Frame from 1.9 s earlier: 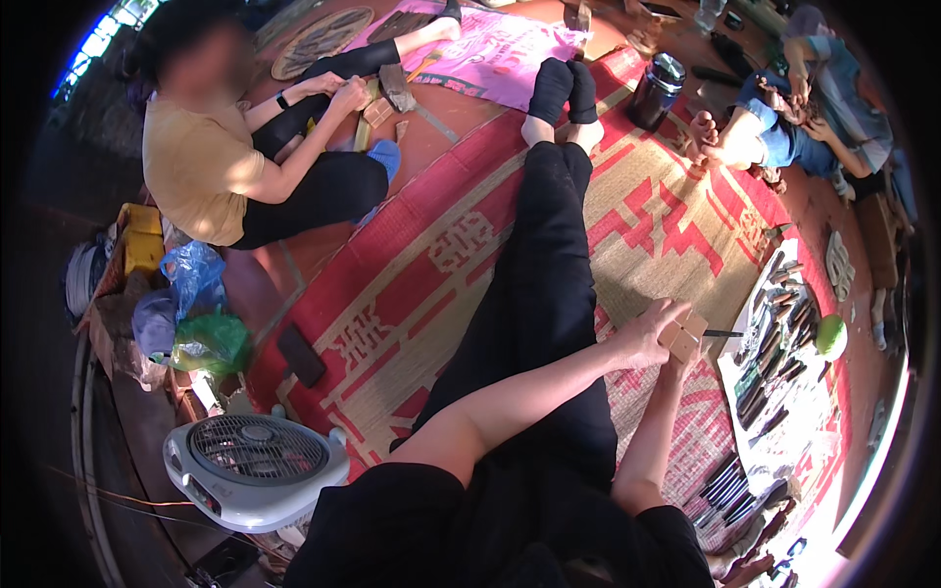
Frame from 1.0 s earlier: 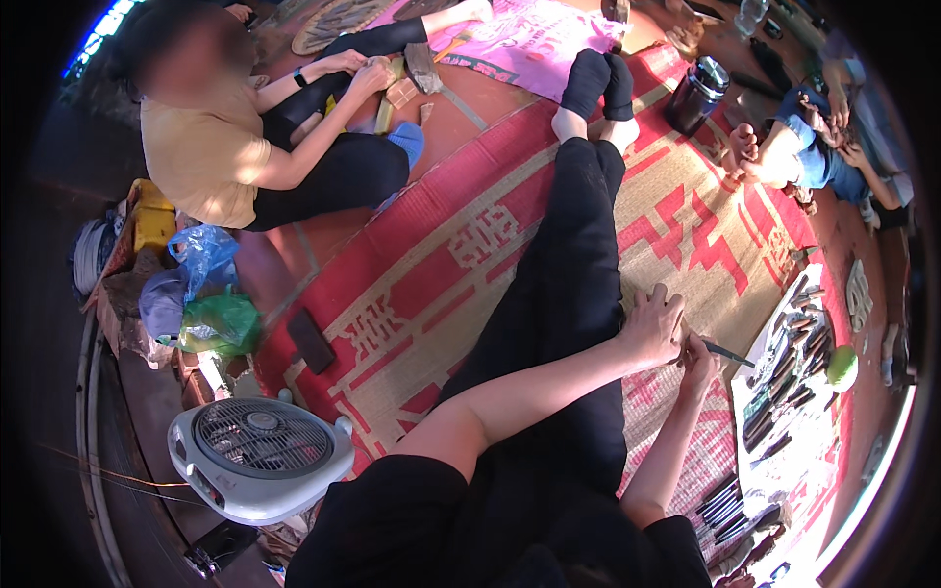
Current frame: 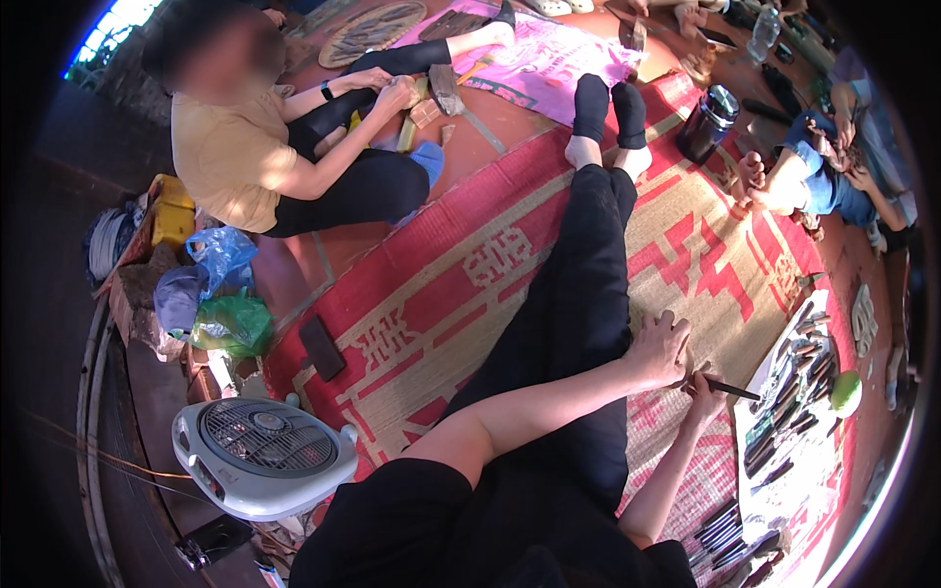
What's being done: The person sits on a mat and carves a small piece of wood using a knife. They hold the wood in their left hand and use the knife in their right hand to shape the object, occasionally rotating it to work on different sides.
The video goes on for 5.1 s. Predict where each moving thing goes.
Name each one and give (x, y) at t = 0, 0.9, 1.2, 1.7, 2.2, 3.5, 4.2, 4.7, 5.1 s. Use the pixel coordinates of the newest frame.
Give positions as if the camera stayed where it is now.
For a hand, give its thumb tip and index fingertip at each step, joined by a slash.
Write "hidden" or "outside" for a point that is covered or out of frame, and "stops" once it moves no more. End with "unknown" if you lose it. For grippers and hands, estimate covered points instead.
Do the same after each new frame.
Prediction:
long dark metal carving knife: (726, 388) (723, 385) (721, 380) (720, 379) (722, 379) (721, 368) (727, 373) (729, 362) (725, 365)
left hand: (676, 363)/(682, 331) (677, 365)/(685, 330) (678, 363)/(683, 331) (676, 362)/(681, 333) (669, 366)/(677, 332) (671, 365)/(680, 334) (674, 368)/(681, 336) (675, 367)/(683, 339) (679, 373)/(696, 349)
right hand: (701, 373)/(700, 377) (703, 372)/(704, 372) (700, 369)/(701, 370) (699, 367)/(701, 367) (700, 368)/(701, 366) (701, 360)/(701, 361) stops

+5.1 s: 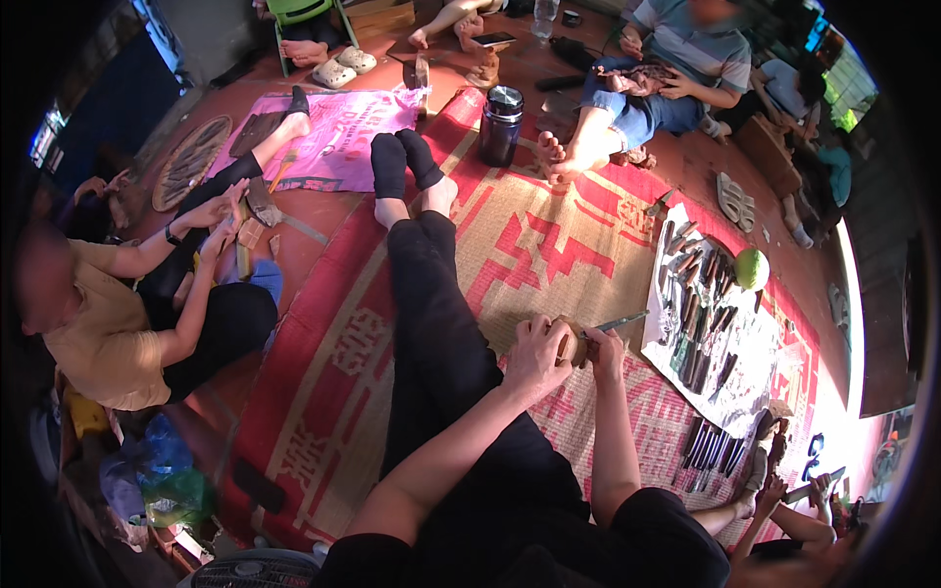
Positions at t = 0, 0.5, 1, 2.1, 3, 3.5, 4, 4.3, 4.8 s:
long dark metal carving knife: (612, 325) (627, 341) (622, 327) (614, 311) (612, 305) (618, 301) (619, 298) (613, 296) (612, 292)
left hand: (564, 360)/(567, 333) (565, 371)/(569, 347) (559, 371)/(562, 349) stops
right hand: (591, 329)/(593, 330) (604, 337)/(603, 335) (602, 329)/(601, 327) (588, 316)/(588, 315) (589, 311)/(590, 308) (593, 305)/(595, 308) (593, 308)/(593, 307) (586, 310)/(586, 307) (584, 304)/(586, 305)

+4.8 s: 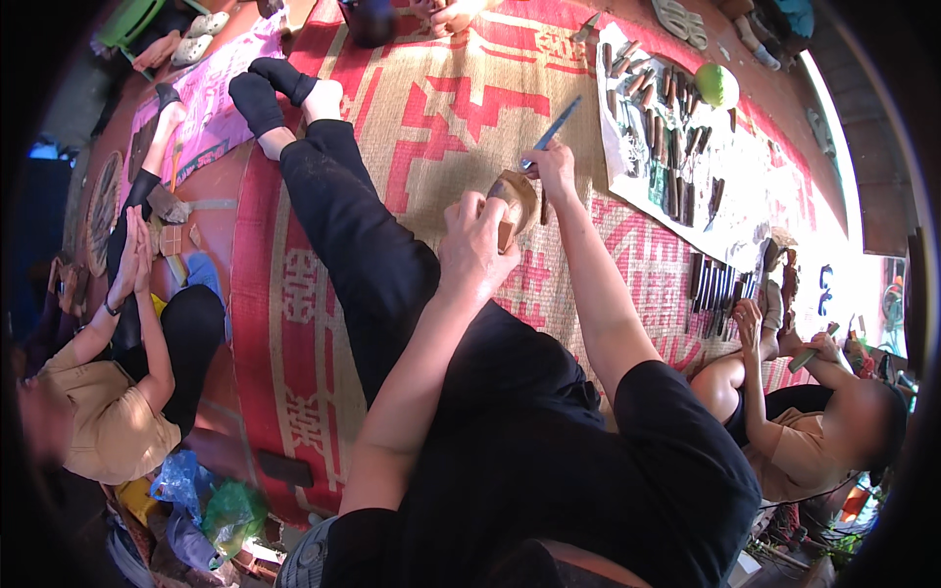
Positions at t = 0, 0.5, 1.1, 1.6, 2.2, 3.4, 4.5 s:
long dark metal carving knife: (553, 131) (560, 133) (536, 141) (544, 137) (555, 139) (563, 137) (550, 147)

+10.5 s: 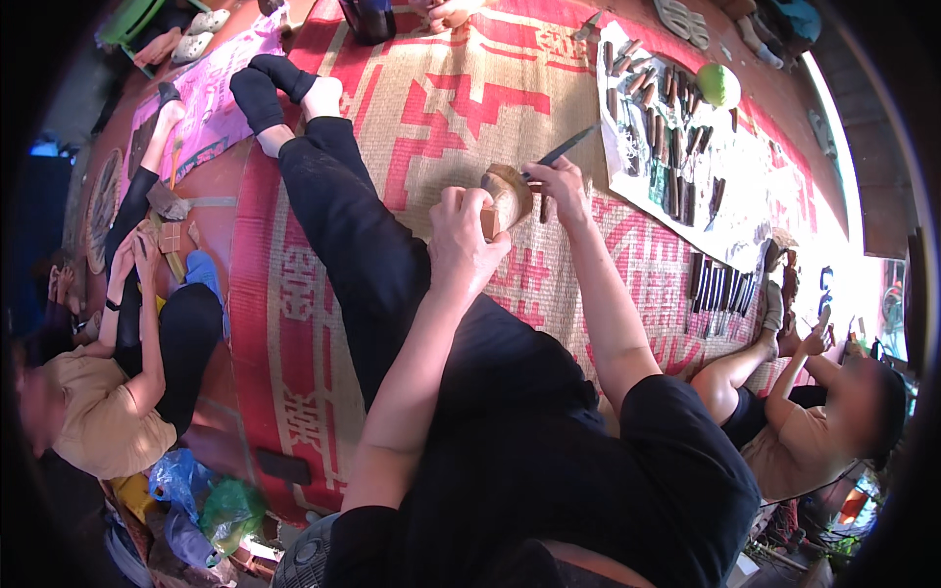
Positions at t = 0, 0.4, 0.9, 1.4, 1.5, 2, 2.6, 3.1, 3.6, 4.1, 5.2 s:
long dark metal carving knife: (559, 151) (561, 149) (551, 150) (551, 154) (550, 149) (574, 146) (559, 152) (553, 153) (572, 152) (579, 154) (554, 156)

